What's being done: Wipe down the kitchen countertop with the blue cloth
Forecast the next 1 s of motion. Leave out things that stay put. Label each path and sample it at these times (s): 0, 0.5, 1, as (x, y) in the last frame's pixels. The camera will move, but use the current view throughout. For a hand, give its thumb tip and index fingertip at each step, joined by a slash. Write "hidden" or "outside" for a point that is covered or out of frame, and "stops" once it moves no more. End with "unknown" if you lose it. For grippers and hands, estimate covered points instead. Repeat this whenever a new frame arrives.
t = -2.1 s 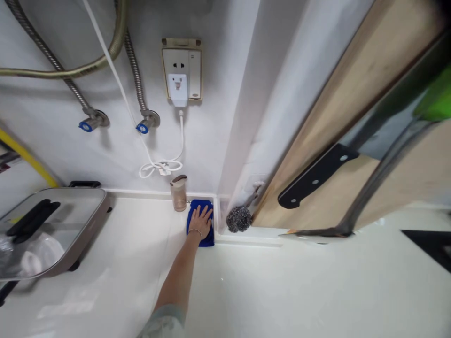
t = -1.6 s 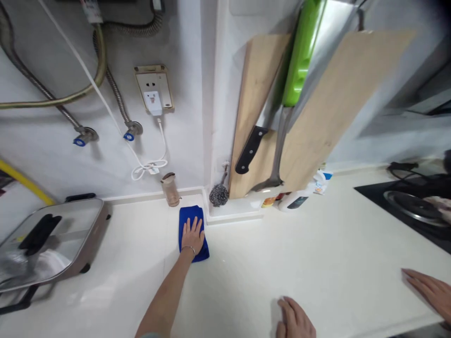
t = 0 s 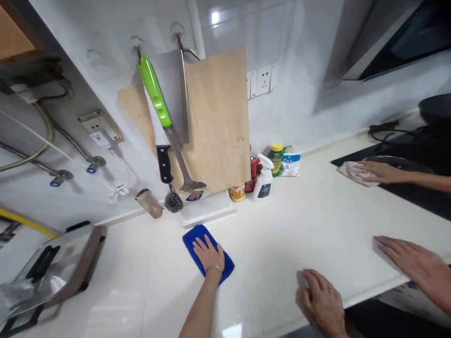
blue cloth: (208, 253) (250, 238) (263, 274)
left hand: (215, 247)/(204, 237) (262, 237)/(255, 220) (278, 280)/(270, 254)

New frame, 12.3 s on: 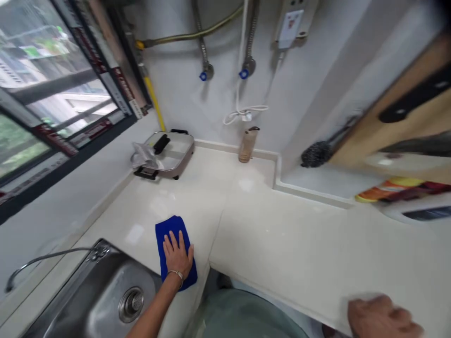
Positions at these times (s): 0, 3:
blue cloth: (175, 252) outside
left hand: (189, 245)/(179, 232) (209, 264)/(205, 245)
right hand: (363, 302)/(370, 289) outside

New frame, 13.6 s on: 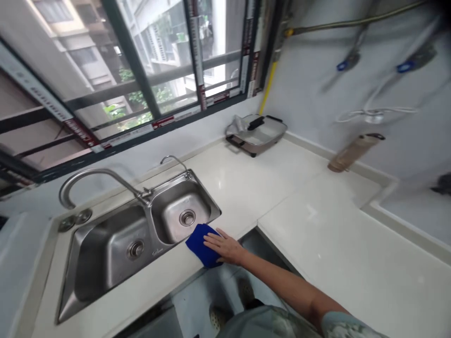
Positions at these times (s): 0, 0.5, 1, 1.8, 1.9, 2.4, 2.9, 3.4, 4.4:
blue cloth: (205, 245) (243, 216) (267, 218) (337, 280) (325, 267) (280, 220) (341, 276) outside outside
right hand: (216, 262)/(203, 243) (247, 231)/(244, 211) (263, 234)/(270, 216) (323, 287)/(342, 271) (315, 276)/(327, 258) (267, 226)/(270, 213) (328, 290)/(333, 267) outside outside

